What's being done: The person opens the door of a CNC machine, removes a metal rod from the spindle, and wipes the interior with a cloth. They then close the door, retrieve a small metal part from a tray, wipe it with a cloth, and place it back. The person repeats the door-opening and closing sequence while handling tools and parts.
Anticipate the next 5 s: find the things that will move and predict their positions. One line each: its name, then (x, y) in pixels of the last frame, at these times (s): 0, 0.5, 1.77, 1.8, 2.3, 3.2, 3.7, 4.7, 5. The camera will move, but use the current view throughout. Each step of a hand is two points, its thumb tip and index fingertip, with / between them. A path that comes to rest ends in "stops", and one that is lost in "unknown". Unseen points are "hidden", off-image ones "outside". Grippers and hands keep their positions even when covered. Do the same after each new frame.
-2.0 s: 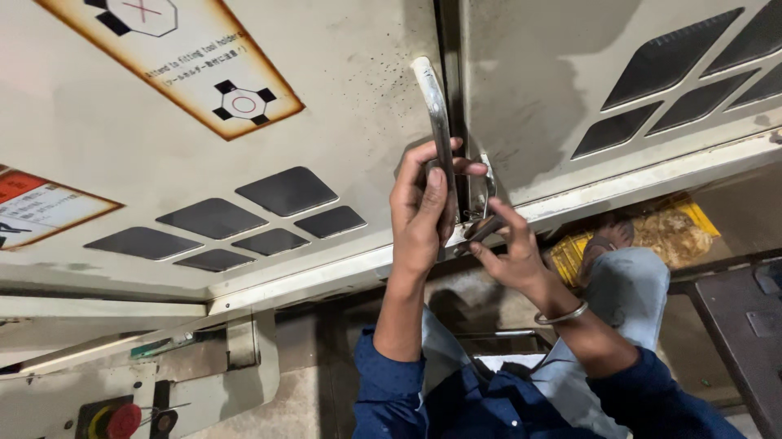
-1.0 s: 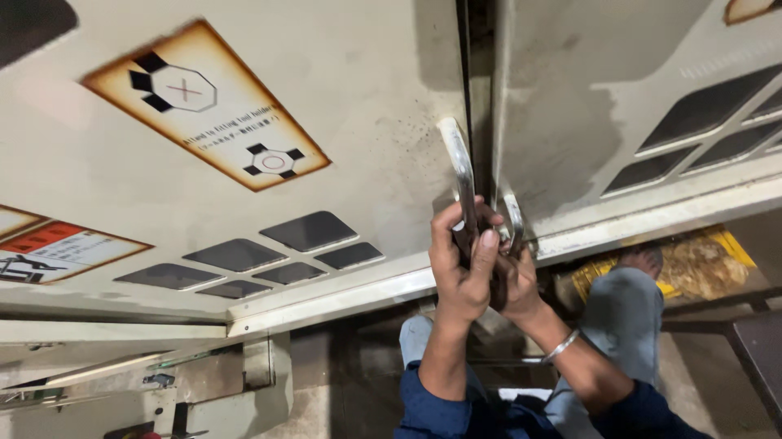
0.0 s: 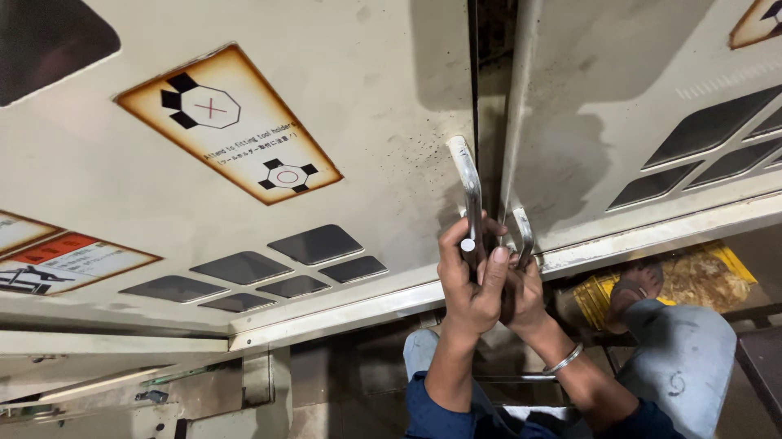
cream sliding door with warning labels: (263, 171) (250, 179) (255, 186) (256, 186) (257, 183) (257, 190) (215, 240) (282, 286) (270, 295)
cream sliding door with windows: (648, 116) (670, 125) (669, 130) (670, 131) (673, 132) (684, 129) outside outside outside
plain steel rod: hidden hidden hidden hidden hidden (516, 288) (668, 254) outside outside
plain steel rod: (469, 252) (475, 264) (478, 266) (478, 267) (480, 266) (483, 266) (417, 302) (389, 336) (378, 353)
left hand: (500, 249)/(477, 217) (504, 260)/(480, 225) (509, 261)/(483, 226) (509, 261)/(483, 226) (511, 262)/(485, 226) (509, 257)/(494, 235) (444, 290)/(428, 276) (406, 315)/(391, 297) (386, 333)/(366, 316)
right hand: (481, 269)/(478, 270) (485, 282)/(484, 271) (489, 285)/(494, 267) (490, 285)/(494, 267) (491, 285)/(498, 264) (505, 279)/(512, 263) (633, 253)/(686, 219) (756, 247)/outside (767, 251)/outside

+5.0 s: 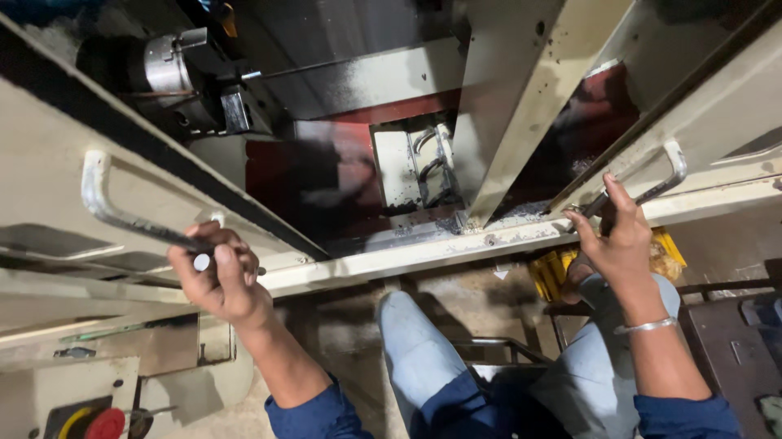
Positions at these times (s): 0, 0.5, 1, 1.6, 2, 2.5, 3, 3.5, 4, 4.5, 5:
cream sliding door with warning labels: (92, 195) (117, 247) (106, 260) (97, 248) (90, 229) (97, 259) outside outside outside outside outside
cream sliding door with windows: (709, 116) (736, 148) (735, 159) (726, 170) (732, 171) (769, 188) stops
plain steel rod: (594, 206) (618, 221) (632, 223) (690, 200) (727, 191) (705, 239) (325, 91) (258, 71) (263, 64) (270, 60) (266, 74)
plain steel rod: (214, 263) (180, 297) (157, 310) (159, 302) (179, 282) (166, 296) (179, 280) (178, 268) (166, 283) (157, 286) (155, 287)
left hand: (220, 246)/(207, 231) (168, 281)/(144, 273) (140, 297)/(105, 283) (136, 296)/(122, 279) (146, 283)/(144, 259) (91, 318)/(142, 285) (145, 292)/(183, 273) (140, 283)/(177, 270) (142, 286)/(182, 270) (134, 288)/(177, 268) (134, 288)/(177, 268)
right hand: (569, 213)/(610, 178) (589, 224)/(643, 196) (601, 226)/(665, 200) (657, 199)/(717, 182) (726, 156)/(734, 151) (725, 216)/(716, 219) (345, 59)/(346, 72) (279, 25)/(262, 38) (261, 51)/(295, 37) (271, 44)/(307, 32) (273, 66)/(303, 53)

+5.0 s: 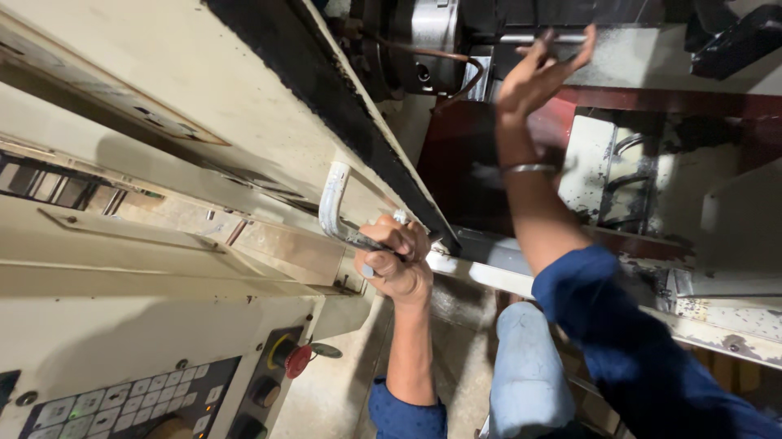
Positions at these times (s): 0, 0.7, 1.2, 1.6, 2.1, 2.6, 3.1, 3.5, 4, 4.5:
cream sliding door with warning labels: (202, 110) (200, 110) (443, 236) stops
plain steel rod: (544, 39) (512, 40) (525, 58) (525, 58) hidden hidden hidden hidden hidden hidden
plain steel rod: (381, 265) (381, 267) (424, 344) outside outside outside outside outside hidden hidden
left hand: (371, 265)/(398, 246) (367, 271)/(396, 247) (434, 316)/(411, 307) outside outside outside outside outside outside outside
right hand: (547, 26)/(591, 15) (546, 55)/(539, 35) (771, 276)/(742, 284) outside outside outside outside outside outside outside

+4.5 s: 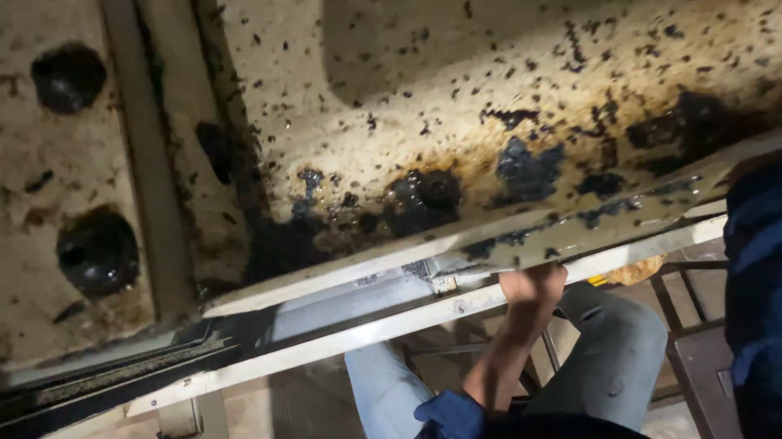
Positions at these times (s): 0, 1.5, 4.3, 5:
cream sliding door with warning labels: (79, 390) (79, 390) outside outside
cream sliding door with windows: outside outside hidden (592, 180)
machined steel rod: hidden (535, 250) outside outside
left hand: (551, 262)/(546, 250) (546, 257)/(535, 249) outside outside/(406, 382)

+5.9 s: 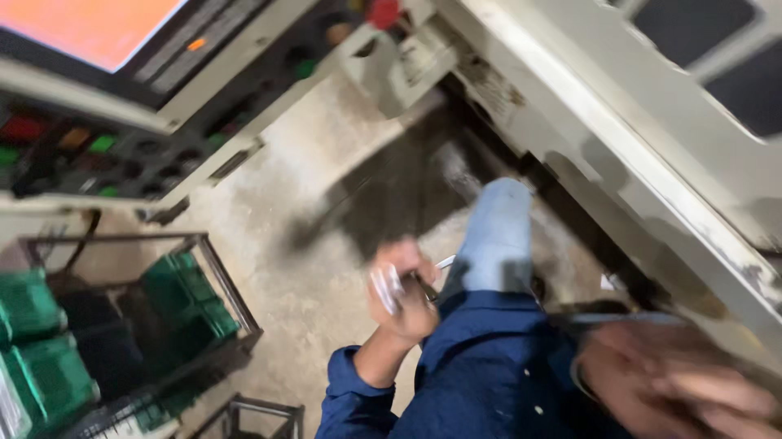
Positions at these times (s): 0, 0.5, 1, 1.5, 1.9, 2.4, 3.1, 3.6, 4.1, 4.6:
machined steel rod: (610, 243) (487, 185) (510, 254) (541, 288) (565, 258) outside outside outside outside outside
machined steel rod: (393, 287) (416, 185) (487, 260) (527, 290) (553, 259) outside outside outside outside outside
small thin metal pin: hidden hidden hidden hidden hidden hidden hidden (661, 428) (621, 367) (629, 342)
left hand: (399, 235)/(418, 213) (422, 196)/(430, 186) (489, 261)/(508, 236) (531, 288)/(548, 268) (559, 277)/(568, 251) (636, 388)/(637, 376) outside (677, 423)/(705, 428) (643, 355)/(647, 358) (634, 340)/(634, 343)
right hand: (655, 357)/(635, 309) (477, 210)/(466, 197) (483, 237)/(482, 214) (508, 265)/(508, 239) (537, 271)/(532, 254) outside/(638, 434) outside outside outside outside

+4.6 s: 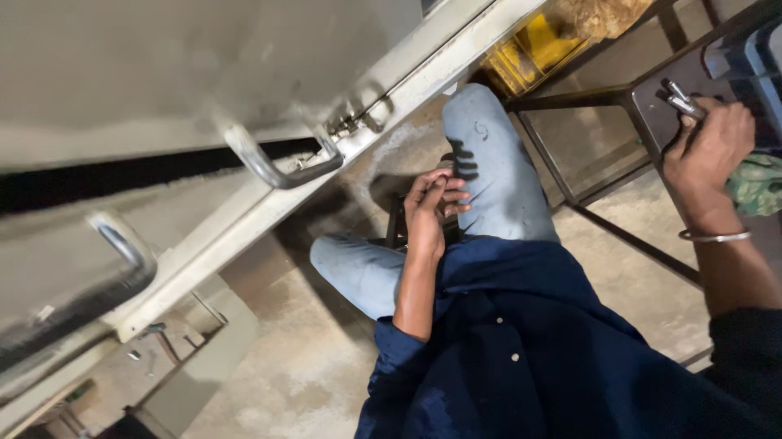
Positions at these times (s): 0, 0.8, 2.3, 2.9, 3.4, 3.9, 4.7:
machined steel rod: (684, 98) (685, 100) hidden hidden (699, 394) (716, 431) (653, 375)
machined steel rod: (678, 106) (678, 108) hidden hidden (690, 393) (705, 426) (643, 373)
small thin metal pin: (445, 180) (430, 170) (419, 230) (468, 351) hidden hidden hidden
square-topped metal stool: (403, 226) (403, 226) (403, 226) (403, 226) (453, 259) (439, 271) (385, 304)
left hand: (441, 179)/(448, 172) (419, 177)/(426, 174) (432, 232)/(420, 219) (482, 335)/(460, 326) (477, 344)/(502, 325) (442, 360)/(462, 335) (361, 368)/(363, 375)

